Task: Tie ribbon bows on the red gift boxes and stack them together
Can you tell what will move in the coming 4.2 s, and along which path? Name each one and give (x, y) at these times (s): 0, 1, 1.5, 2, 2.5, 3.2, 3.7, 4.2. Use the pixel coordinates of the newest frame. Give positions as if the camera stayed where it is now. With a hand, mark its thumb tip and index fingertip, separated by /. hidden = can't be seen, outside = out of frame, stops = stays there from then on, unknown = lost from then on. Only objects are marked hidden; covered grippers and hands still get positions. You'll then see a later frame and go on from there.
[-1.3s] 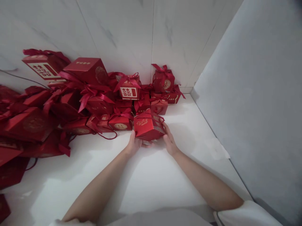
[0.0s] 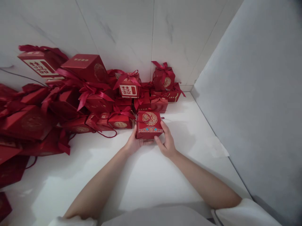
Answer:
left hand: (137, 125)/(152, 128) (137, 130)/(152, 131) (139, 126)/(153, 128) (139, 125)/(152, 128) (135, 125)/(146, 125) (136, 124)/(148, 125) stops
right hand: (157, 137)/(162, 123) (156, 139)/(162, 125) (159, 138)/(161, 128) (157, 139)/(160, 129) (154, 144)/(153, 136) (155, 142)/(154, 133) stops

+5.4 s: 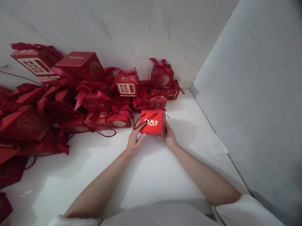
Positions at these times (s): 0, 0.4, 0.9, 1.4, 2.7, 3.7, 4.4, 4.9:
red gift box with gold emblem, patterned trim and bow: (152, 122) (151, 124) (150, 123) (149, 124) (153, 121) (147, 131) (148, 134) (150, 134)
left hand: (145, 135)/(144, 123) (140, 134)/(138, 122) (140, 133)/(139, 121) (146, 134)/(142, 121) (142, 130)/(142, 123) (139, 130)/(138, 125) (141, 148)/(143, 127) (141, 145)/(137, 119)

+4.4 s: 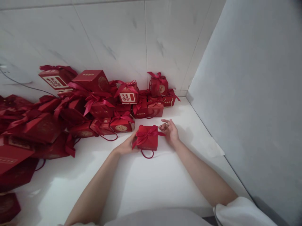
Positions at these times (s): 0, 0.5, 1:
left hand: (141, 150)/(143, 131) (140, 146)/(137, 123) (132, 137)/(136, 124)

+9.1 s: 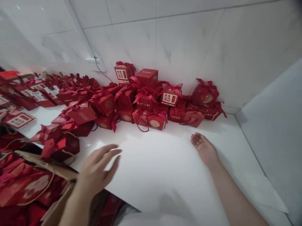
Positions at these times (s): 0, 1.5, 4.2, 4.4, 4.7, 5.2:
red faceted gift box with ribbon bow and cord handles: (205, 94) (204, 92) (169, 139) (170, 139) (171, 141) (173, 141)
left hand: (126, 154)/(131, 150) (173, 148)/(178, 141) (161, 149)/(165, 129) (163, 150)/(166, 130) (164, 152)/(168, 131) (163, 149)/(164, 128)
right hand: (201, 136)/(197, 134) (201, 90)/(230, 82) unknown

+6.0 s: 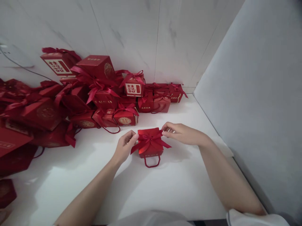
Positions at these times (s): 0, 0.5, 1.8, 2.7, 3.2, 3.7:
red faceted gift box with ribbon bow and cord handles: (150, 143) (150, 141) (147, 140) (149, 139) (149, 140) (147, 137)
left hand: (137, 134)/(135, 142) (138, 135)/(134, 143) (135, 146)/(145, 135) (145, 156)/(151, 139) (144, 152)/(149, 137) (144, 151)/(143, 130)
right hand: (163, 133)/(164, 134) (162, 132)/(166, 139) (154, 155)/(144, 155) (165, 136)/(164, 141) (165, 143)/(169, 150) (159, 148)/(150, 125)

